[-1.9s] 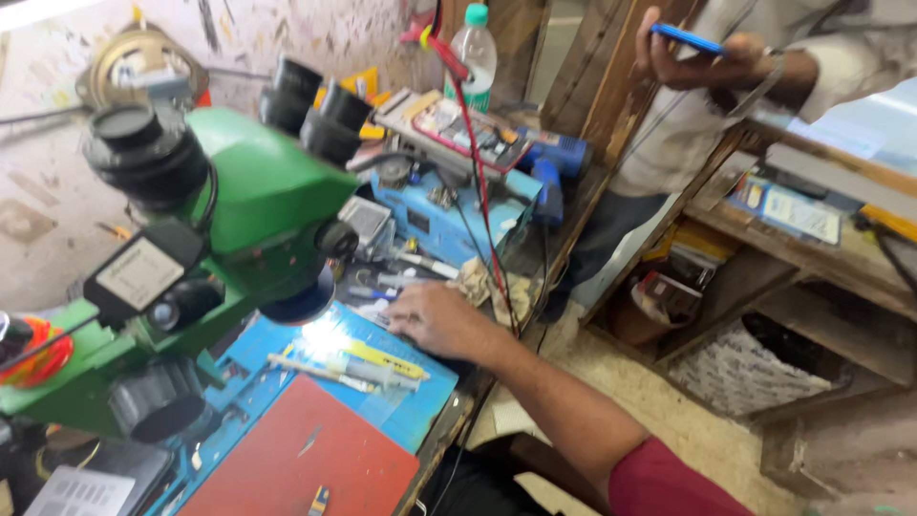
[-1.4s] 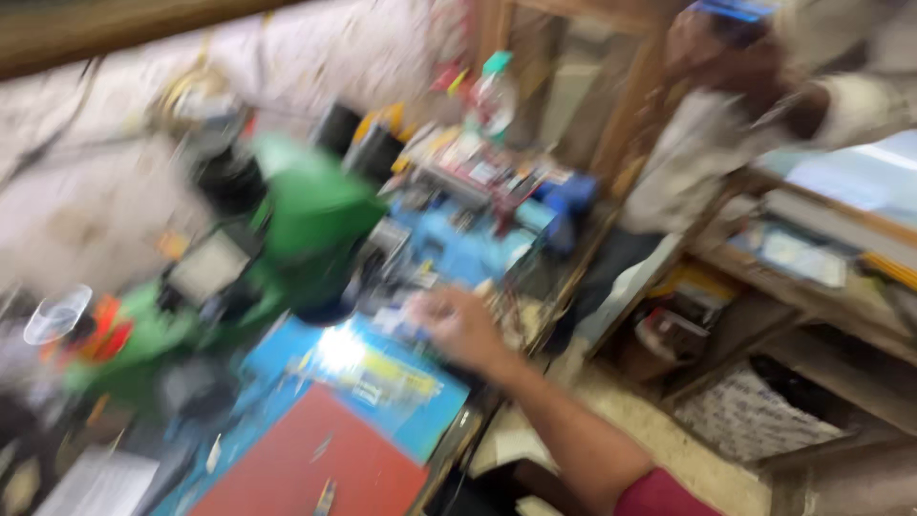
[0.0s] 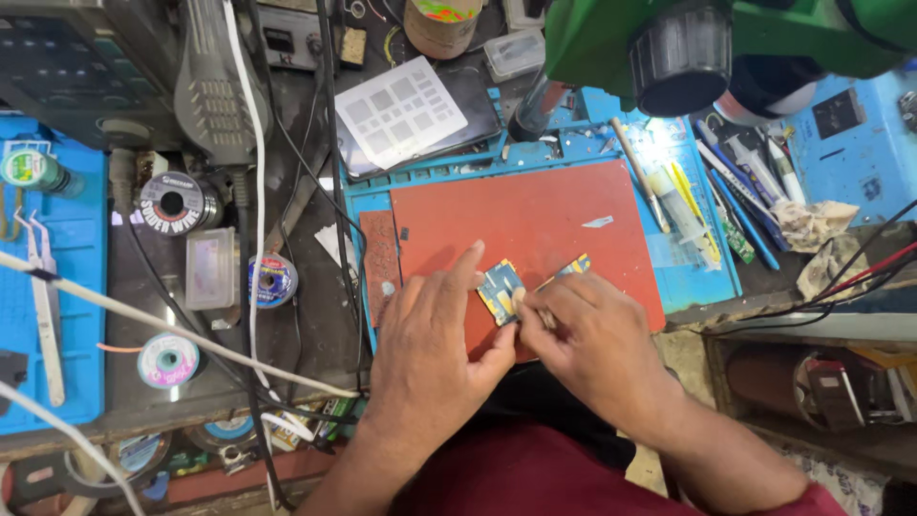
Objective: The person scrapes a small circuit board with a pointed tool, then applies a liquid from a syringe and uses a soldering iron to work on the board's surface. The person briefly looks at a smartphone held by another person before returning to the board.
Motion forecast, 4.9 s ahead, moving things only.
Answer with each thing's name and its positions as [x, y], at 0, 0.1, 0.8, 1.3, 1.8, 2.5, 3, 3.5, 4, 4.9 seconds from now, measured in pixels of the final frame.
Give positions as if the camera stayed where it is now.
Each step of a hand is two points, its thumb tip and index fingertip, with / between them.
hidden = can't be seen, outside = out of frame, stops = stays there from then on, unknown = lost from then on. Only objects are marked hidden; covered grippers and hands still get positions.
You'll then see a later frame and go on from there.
small blue and gold circuit board: [503, 291] [493, 289] [528, 295] [587, 304] [602, 295] [596, 267] [566, 247] [552, 234] [548, 230] [543, 231]
small pointed metal blade: [598, 222] [598, 222] [598, 222] [598, 222] [615, 252] [641, 295] [578, 285] [557, 282] [555, 276] [554, 275]
crumpled beige tissue: [519, 297] [506, 272] [672, 283] [793, 176] stops
left hand: [508, 333]/[476, 241] [506, 330]/[475, 239] [522, 330]/[498, 243] [588, 330]/[580, 245] [616, 334]/[600, 232] [597, 300]/[592, 211] [569, 287]/[556, 209] [555, 270]/[538, 204] [551, 264]/[535, 200] [546, 268]/[533, 199]
right hand: [512, 296]/[523, 287] [510, 292]/[523, 286] [703, 300]/[708, 290] [735, 255]/[735, 232] [680, 252]/[668, 217] [678, 307]/[673, 288] [614, 289]/[611, 270] [582, 279]/[582, 260] [578, 271]/[577, 253] [574, 271]/[574, 252]

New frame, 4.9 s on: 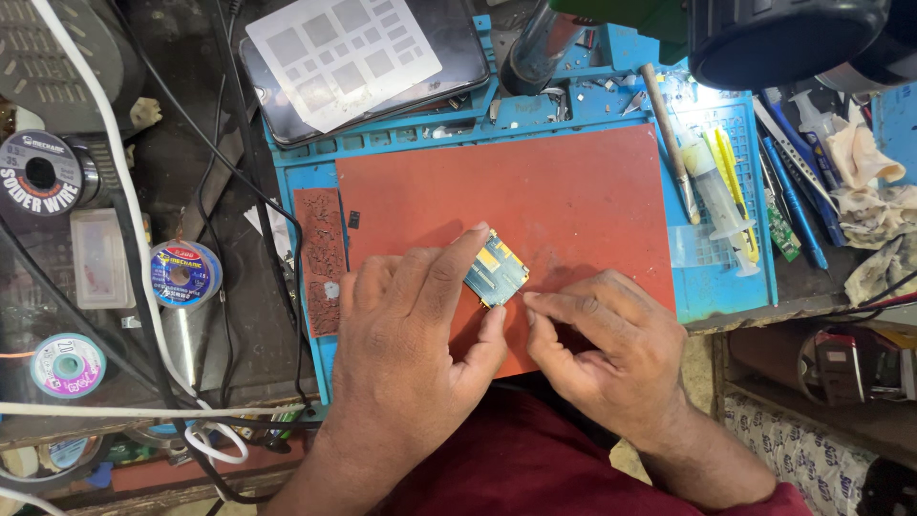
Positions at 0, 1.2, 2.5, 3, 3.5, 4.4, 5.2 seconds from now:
small blue and gold circuit board: [494, 271] [495, 271] [495, 274] [498, 277] [500, 285] stops
left hand: [498, 317]/[478, 228] [497, 315]/[478, 229] [498, 317]/[478, 230] [502, 321]/[482, 234] [503, 329]/[486, 242] [504, 335]/[487, 247] [505, 338]/[490, 250]

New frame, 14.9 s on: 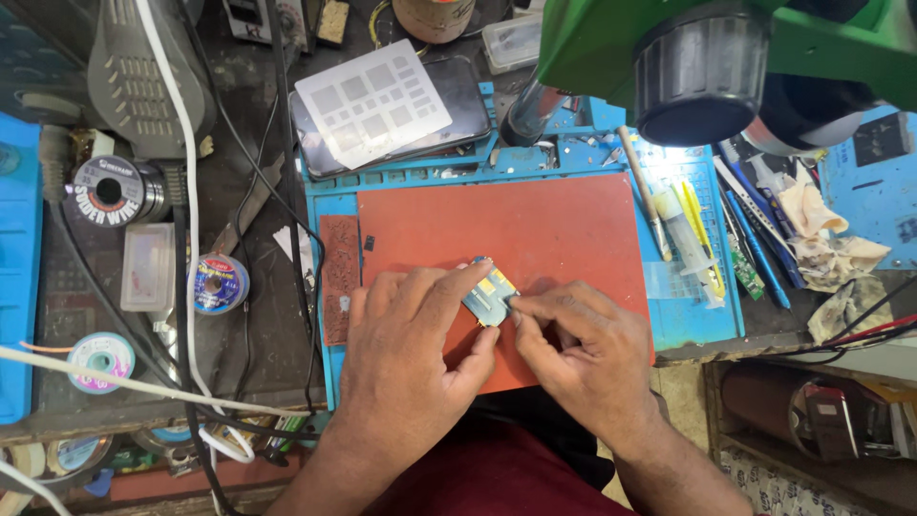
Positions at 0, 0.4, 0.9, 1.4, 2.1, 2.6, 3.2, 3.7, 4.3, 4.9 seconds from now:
small blue and gold circuit board: [489, 295] [490, 295] [492, 296] [491, 299] [492, 297] [496, 300] [497, 304] [502, 311] [484, 303] [473, 291]
small pointed metal blade: [510, 301] [512, 301] [507, 306] [510, 303] [515, 305] [551, 326] [531, 337] [528, 330] [515, 307] [502, 295]
left hand: [488, 337]/[482, 263] [489, 337]/[483, 264] [490, 337]/[482, 263] [489, 340]/[484, 269] [491, 340]/[483, 263] [493, 343]/[487, 267] [490, 349]/[487, 270] [496, 344]/[506, 268] [497, 323]/[483, 249] [489, 312]/[473, 238]
right hand: [521, 319]/[518, 301] [520, 318]/[516, 298] [518, 324]/[513, 304] [520, 322]/[516, 303] [528, 321]/[526, 301] [566, 353]/[555, 323] [548, 347]/[543, 327] [546, 348]/[541, 328] [529, 324]/[532, 304] [515, 310]/[514, 291]

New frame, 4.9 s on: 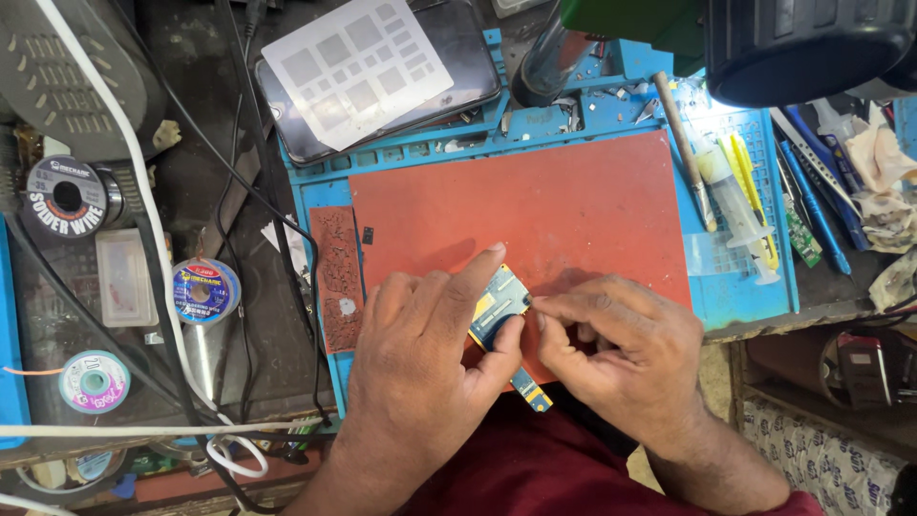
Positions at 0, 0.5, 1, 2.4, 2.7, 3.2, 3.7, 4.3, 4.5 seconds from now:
small blue and gold circuit board: [497, 307] [499, 308] [499, 315] [501, 321] stops
left hand: [517, 326]/[494, 245] [516, 328]/[497, 247] [519, 335]/[499, 253] [523, 342]/[504, 263] stops

